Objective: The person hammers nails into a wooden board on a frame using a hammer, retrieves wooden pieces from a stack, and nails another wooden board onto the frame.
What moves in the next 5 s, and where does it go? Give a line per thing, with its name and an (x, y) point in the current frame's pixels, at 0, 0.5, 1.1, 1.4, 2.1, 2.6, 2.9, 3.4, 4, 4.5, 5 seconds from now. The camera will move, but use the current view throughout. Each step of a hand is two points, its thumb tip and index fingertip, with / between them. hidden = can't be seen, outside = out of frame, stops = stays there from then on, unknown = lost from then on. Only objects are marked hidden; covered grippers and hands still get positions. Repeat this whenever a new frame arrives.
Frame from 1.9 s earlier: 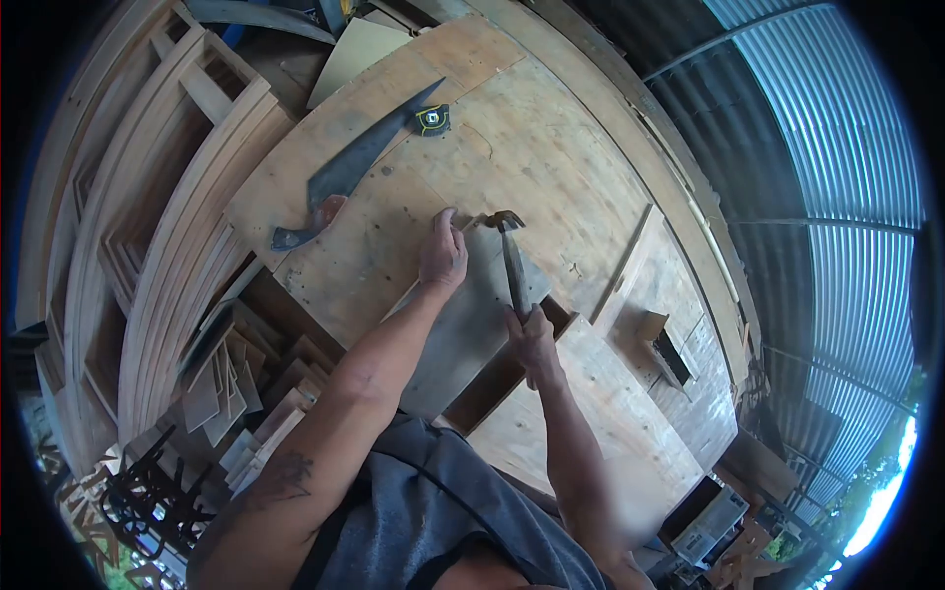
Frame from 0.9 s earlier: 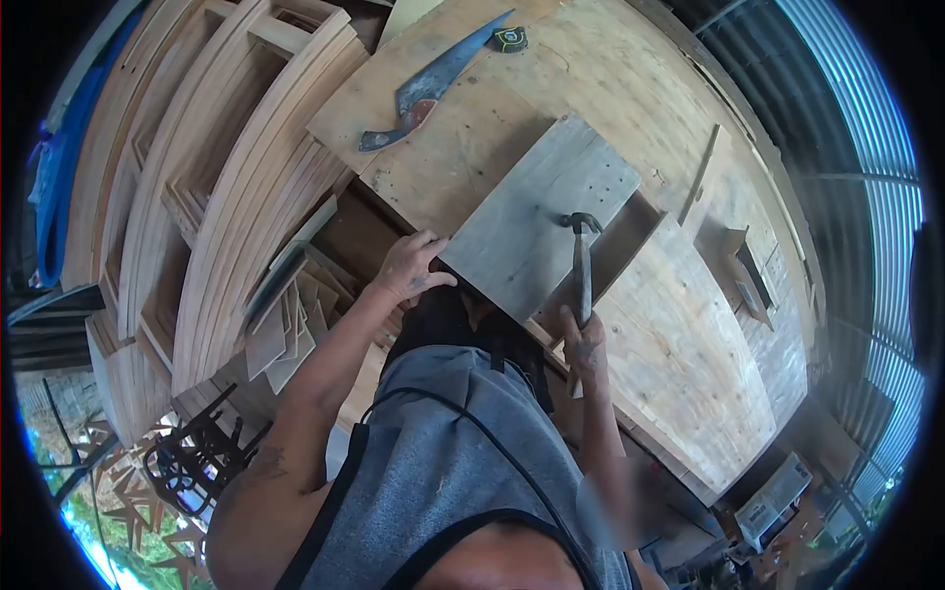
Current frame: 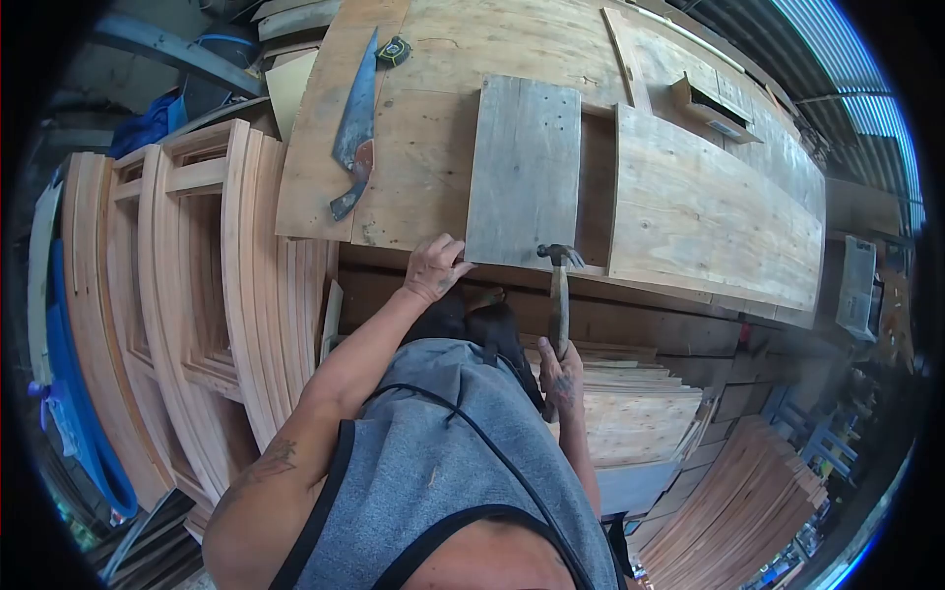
claw hammer with wooden handle: (560, 302) (559, 310) (498, 326) (479, 355) (444, 338) (446, 331) (447, 326) (457, 321) (453, 309) (453, 324) (412, 302)
left hand: (471, 268)/(461, 255) (436, 243)/(445, 228) (452, 233)/(467, 234) (476, 242)/(490, 250) (474, 249)/(493, 253) (476, 252)/(485, 253) (475, 256)/(483, 256) (477, 255)/(486, 255) (475, 258)/(486, 256) (460, 250)/(509, 241) (463, 242)/(503, 245)
right hand: (545, 340)/(546, 356) (526, 329)/(520, 348) (461, 339)/(452, 354) (440, 354)/(429, 362) (403, 336)/(394, 343) (401, 327)/(397, 339) (405, 330)/(396, 340) (411, 326)/(407, 336) (418, 322)/(417, 344) (413, 335)/(408, 350) (398, 337)/(418, 356)

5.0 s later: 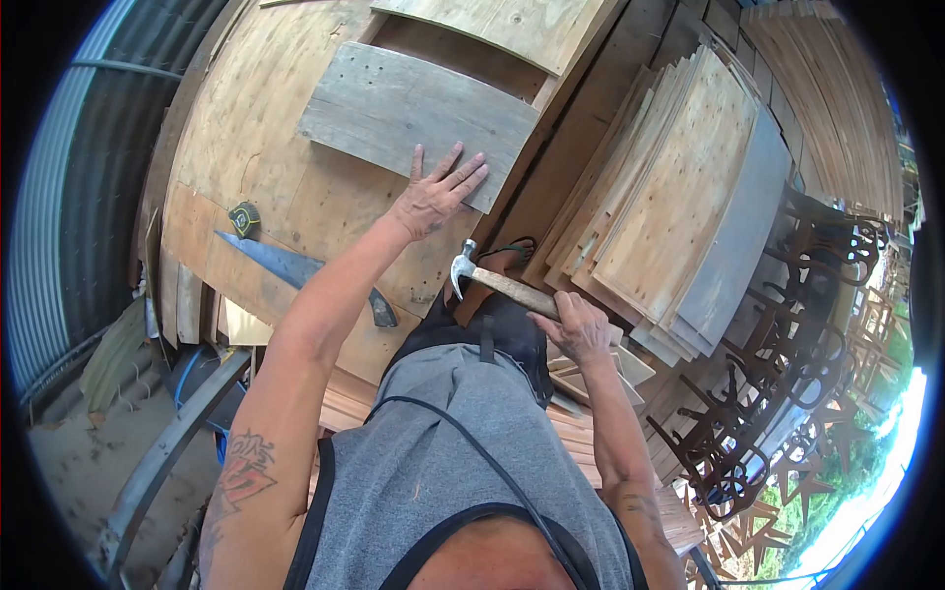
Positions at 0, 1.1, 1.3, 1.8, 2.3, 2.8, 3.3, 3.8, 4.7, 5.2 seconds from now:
claw hammer with wooden handle: (505, 286) (541, 222) (682, 239) (594, 278) (603, 195) (642, 88) (638, 111) (631, 103) (617, 183) (565, 231)
left hand: (464, 209)/(484, 170) (463, 206)/(472, 145) (468, 212)/(469, 141) (405, 181)/(371, 143) (336, 110)/(316, 93) outside outside outside (423, 116)/(430, 108) (482, 197)/(487, 188)
right hand: (533, 315)/(561, 303) (547, 269)/(568, 277) (601, 263)/(602, 273) (568, 316)/(566, 324) (587, 243)/(591, 256) (635, 104)/(638, 122) (630, 121)/(634, 139) (626, 121)/(628, 139) (598, 222)/(598, 232) (550, 277)/(557, 290)

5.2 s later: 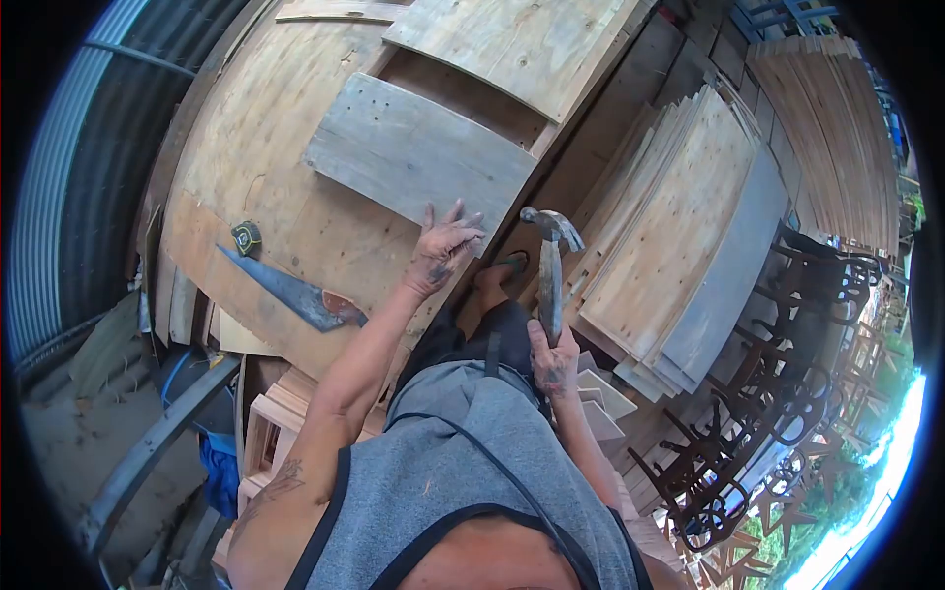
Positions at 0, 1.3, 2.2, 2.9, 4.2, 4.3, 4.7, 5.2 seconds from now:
claw hammer with wooden handle: (551, 280) (546, 304) (548, 320) (502, 307) (606, 303) (611, 401) (651, 410) (565, 332)
left hand: (474, 243)/(480, 235) (480, 249)/(487, 242) (450, 243)/(469, 223) (451, 242)/(469, 224) (452, 251)/(471, 193) (452, 251)/(472, 193) unknown
right hand: (533, 324)/(540, 335) (521, 343)/(536, 339) (556, 336)/(524, 362) (524, 339)/(548, 327) (547, 327)/(555, 334) (543, 346)/(549, 347) (554, 344)/(560, 338) (531, 333)/(539, 340)

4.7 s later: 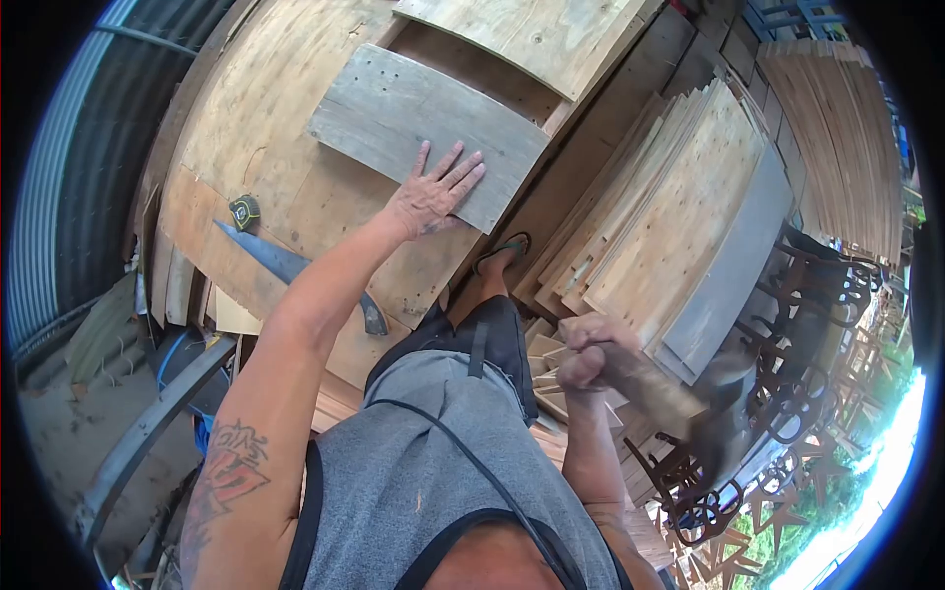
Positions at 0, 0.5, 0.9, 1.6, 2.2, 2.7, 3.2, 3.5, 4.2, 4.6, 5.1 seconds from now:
claw hammer with wooden handle: (664, 398) (576, 314) (628, 383) (636, 269) (533, 268) (550, 255) (652, 226) (658, 239) (643, 244) (639, 238) (649, 207)
handful of dark nails: hidden hidden hidden hidden hidden hidden hidden hidden hidden outside (454, 33)
right hand: (567, 326)/(572, 320) (541, 314)/(549, 322) (562, 320)/(568, 324) (576, 294)/(580, 303) (551, 295)/(563, 302) (569, 296)/(580, 295) (643, 269)/(647, 274) (643, 275)/(650, 284) (633, 280)/(642, 286) (630, 270)/(640, 276) (641, 245)/(646, 258)

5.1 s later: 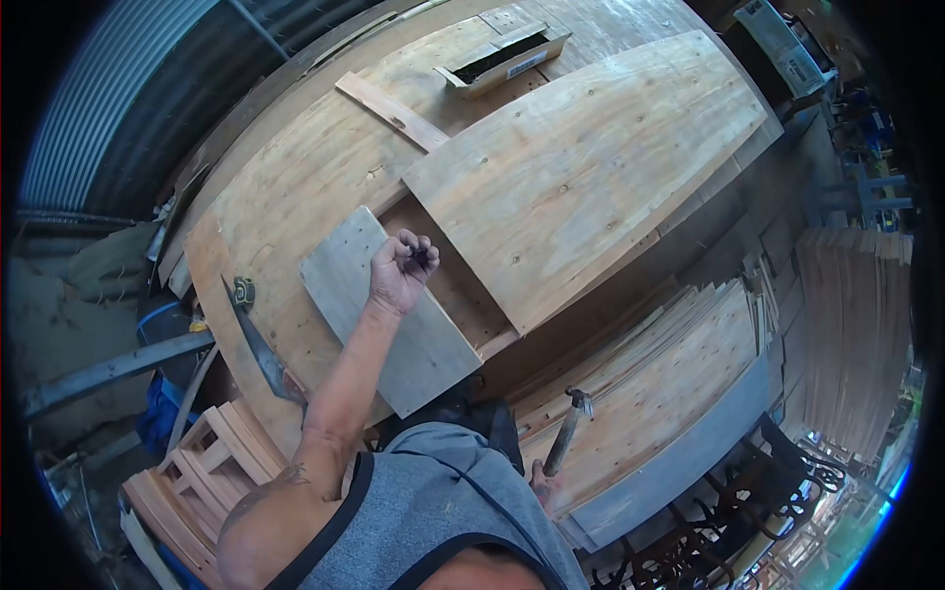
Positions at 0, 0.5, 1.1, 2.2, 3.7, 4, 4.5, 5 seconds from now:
claw hammer with wooden handle: (565, 432) (551, 466) (539, 456) (504, 484) (483, 438) (486, 445) (488, 429) (501, 439)
handful of dark nails: (418, 258) (415, 356) (378, 370) (415, 381) (442, 406) (461, 363) hidden hidden
left hand: (405, 245)/(409, 243) (420, 354)/(421, 363) (370, 352)/(379, 360) (415, 385)/(413, 376) (441, 416)/(444, 414) (465, 368)/(469, 361) stops
right hand: (538, 462)/(540, 472) (520, 491)/(526, 492) (509, 482)/(518, 484) (468, 497)/(471, 502) (442, 461)/(446, 464) (448, 473)/(454, 474) (458, 466)/(463, 466) (464, 467)/(477, 464)

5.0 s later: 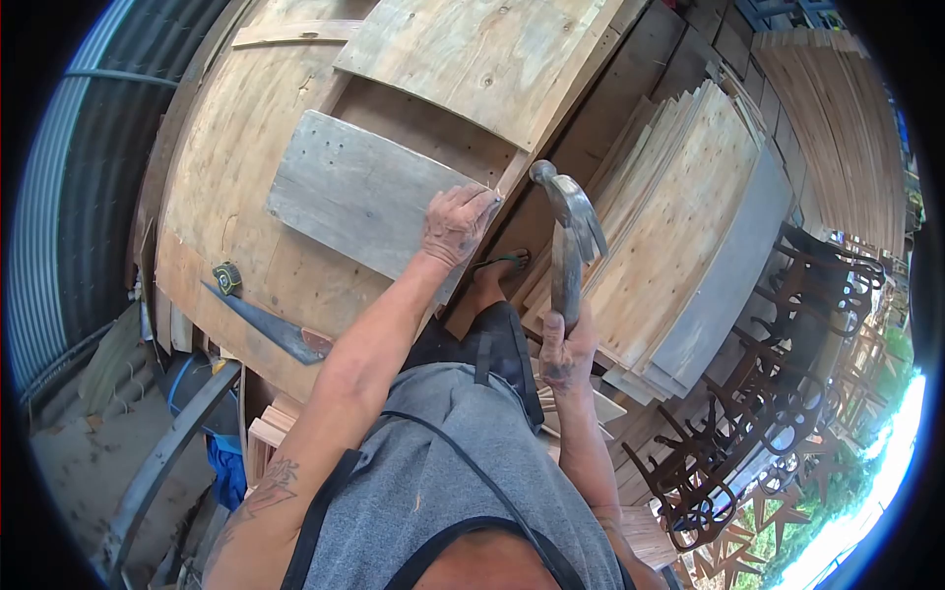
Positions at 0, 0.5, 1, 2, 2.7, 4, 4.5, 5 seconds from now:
claw hammer with wooden handle: (567, 258) (612, 258) (650, 243) (717, 262) (543, 247) (568, 218) (601, 228) (580, 210)
left hand: (489, 206)/(494, 198) (489, 236)/(458, 173) (487, 235)/(458, 175) (487, 236)/(456, 174) (486, 236)/(456, 175) (444, 212)/(436, 181) (442, 210)/(437, 181) (401, 187)/(396, 173)
right hand: (543, 309)/(554, 306) (579, 318)/(579, 313) (584, 293)/(592, 290) (614, 294)/(601, 302) (538, 283)/(553, 294) (565, 264)/(578, 279) (572, 265)/(584, 279) (572, 264)/(581, 267)

